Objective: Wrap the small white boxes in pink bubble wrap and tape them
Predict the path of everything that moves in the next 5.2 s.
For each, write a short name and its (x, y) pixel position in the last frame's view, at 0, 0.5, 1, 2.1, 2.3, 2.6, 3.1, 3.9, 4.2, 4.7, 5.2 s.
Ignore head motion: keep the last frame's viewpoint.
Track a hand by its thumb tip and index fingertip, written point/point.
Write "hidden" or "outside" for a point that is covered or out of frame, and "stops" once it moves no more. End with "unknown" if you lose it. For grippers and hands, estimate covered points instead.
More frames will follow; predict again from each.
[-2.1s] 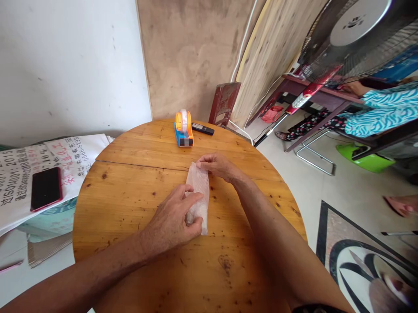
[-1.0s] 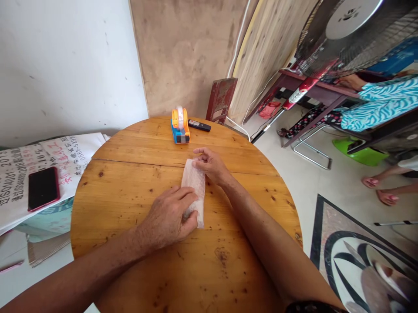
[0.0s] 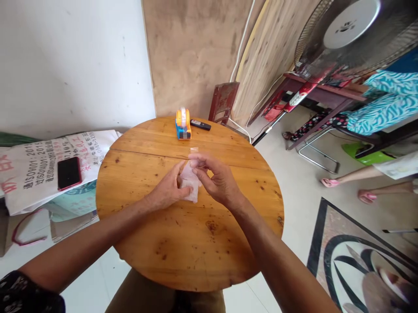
pink bubble wrap sheet: (190, 180) (187, 189) (186, 191) (187, 177) (187, 178) (189, 181) stops
small white box with red print: (189, 190) hidden hidden (187, 180) (187, 181) (188, 186) (187, 184) stops
left hand: (192, 187)/(190, 170) (192, 190)/(188, 186) (185, 198)/(191, 185) (188, 174)/(186, 172) (188, 174)/(185, 171) (189, 179)/(188, 172) (187, 177)/(187, 173) (188, 173)/(187, 175) (189, 173)/(191, 172) (189, 175)/(192, 171) (188, 173)/(188, 173)
right hand: (195, 169)/(186, 158) (191, 199)/(192, 179) (192, 202)/(192, 183) (187, 188)/(190, 156) (186, 185)/(191, 154) (189, 183)/(197, 152) (189, 181)/(196, 157) (191, 178)/(195, 159) (191, 175)/(197, 157) (193, 167)/(193, 161) (197, 176)/(197, 155)

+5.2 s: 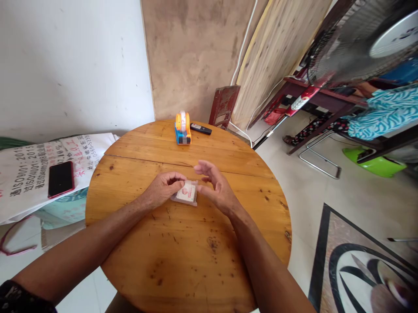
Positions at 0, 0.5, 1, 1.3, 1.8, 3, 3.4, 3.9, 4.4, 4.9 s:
left hand: (188, 183)/(187, 182) (187, 183)/(187, 183) (186, 183)/(187, 184) (187, 182)/(188, 182) (185, 182)/(186, 183) (183, 178)/(185, 177) (178, 178)/(180, 172) (183, 183)/(184, 174) (184, 183)/(184, 174) (187, 191)/(185, 170)
right hand: (198, 187)/(198, 163) (196, 184)/(191, 181) (190, 193)/(186, 192) (194, 185)/(190, 187) (189, 191)/(186, 195) (191, 200)/(192, 173) (188, 199)/(189, 187) (190, 191)/(186, 194) (189, 189)/(186, 193) (196, 176)/(193, 181)

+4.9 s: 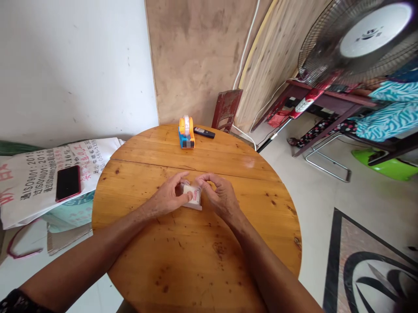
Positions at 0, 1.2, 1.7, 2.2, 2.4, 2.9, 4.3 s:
pink bubble wrap sheet: (191, 194) (189, 197) (193, 189) (196, 190) (193, 189) (198, 187) (187, 202)
small white box with red print: (192, 196) (188, 210) (187, 207) (187, 207) (187, 207) (187, 207) (190, 198)
left hand: (191, 195)/(189, 173) (184, 191)/(188, 178) (181, 178)/(179, 170) (190, 188)/(181, 170) (182, 187)/(180, 169) (184, 187)/(178, 183) (180, 200)/(179, 201)
right hand: (200, 180)/(197, 185) (188, 185)/(198, 189) (213, 173)/(213, 180) (210, 172)/(207, 175) (211, 170)/(210, 177) (216, 171)/(216, 176) (217, 215)/(212, 208)

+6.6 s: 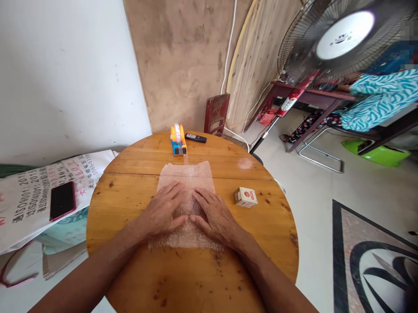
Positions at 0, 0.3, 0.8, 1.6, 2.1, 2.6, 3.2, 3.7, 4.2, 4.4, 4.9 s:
small white box with red print: (246, 197) (246, 197) (246, 197) (246, 197) (246, 197) (252, 193) (198, 195) (193, 198) (185, 203) stops
left hand: (183, 214)/(187, 194) (184, 220)/(187, 197) (183, 222)/(185, 196) (187, 223)/(192, 200) (190, 236)/(196, 205) (190, 237)/(197, 206) (175, 217)/(187, 197) (167, 215)/(181, 193) (167, 214)/(180, 187) (166, 210)/(178, 185) (164, 212)/(177, 187)
right hand: (192, 215)/(192, 194) (197, 202)/(198, 187) (200, 199)/(204, 185) (205, 197)/(206, 185) (211, 201)/(209, 190) (247, 197)/(247, 187) (193, 206)/(191, 190) (201, 206)/(196, 197) (191, 213)/(185, 193) stops

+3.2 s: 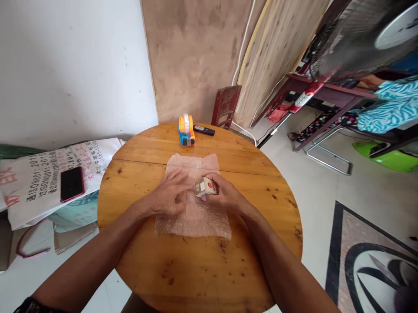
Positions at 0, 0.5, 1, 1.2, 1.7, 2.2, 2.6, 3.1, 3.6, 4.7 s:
pink bubble wrap sheet: (192, 196) (192, 196) (191, 197) (190, 197) (191, 198) (191, 197) (190, 197) (194, 198) (197, 183) (193, 183)
small white box with red print: (206, 187) (201, 190) (193, 194) (192, 194) (193, 195) (194, 193) (193, 193) (193, 194) (196, 193) (196, 196)
left hand: (182, 207)/(195, 189) (175, 205)/(189, 184) (175, 204)/(188, 178) (175, 200)/(186, 177) (172, 201)/(185, 178) (172, 202)/(186, 177) (172, 199)/(186, 176) (172, 231)/(187, 218) (184, 204)/(187, 206) (192, 194)/(189, 193)
right hand: (202, 197)/(200, 182) (208, 198)/(204, 189) (199, 204)/(194, 185) (199, 203)/(193, 185) (198, 204)/(193, 186) (199, 203)/(193, 185) (198, 203)/(193, 182) (204, 204)/(194, 181) (207, 192)/(199, 179) (205, 191)/(208, 195)

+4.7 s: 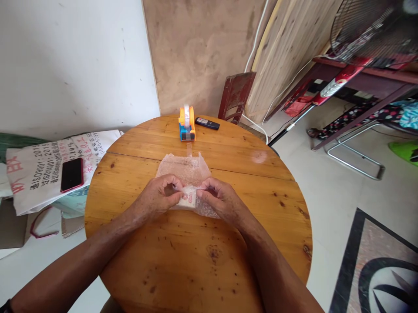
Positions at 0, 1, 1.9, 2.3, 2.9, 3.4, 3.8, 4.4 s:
pink bubble wrap sheet: (185, 183) (182, 180) (178, 183) (183, 181) (195, 181) (195, 179) (198, 185) (192, 181)
small white box with red print: (187, 197) (184, 198) (179, 194) (180, 193) hidden hidden (192, 198) hidden
left hand: (183, 194)/(180, 193) (181, 191)/(182, 184) (164, 195)/(154, 194) (168, 194)/(163, 192) unknown
right hand: (198, 192)/(202, 196) (189, 203)/(187, 197) (189, 199)/(181, 195) (190, 200)/(177, 195) (189, 201)/(181, 197) (203, 203)/(194, 191) (214, 196)/(223, 180) (196, 190)/(206, 168)

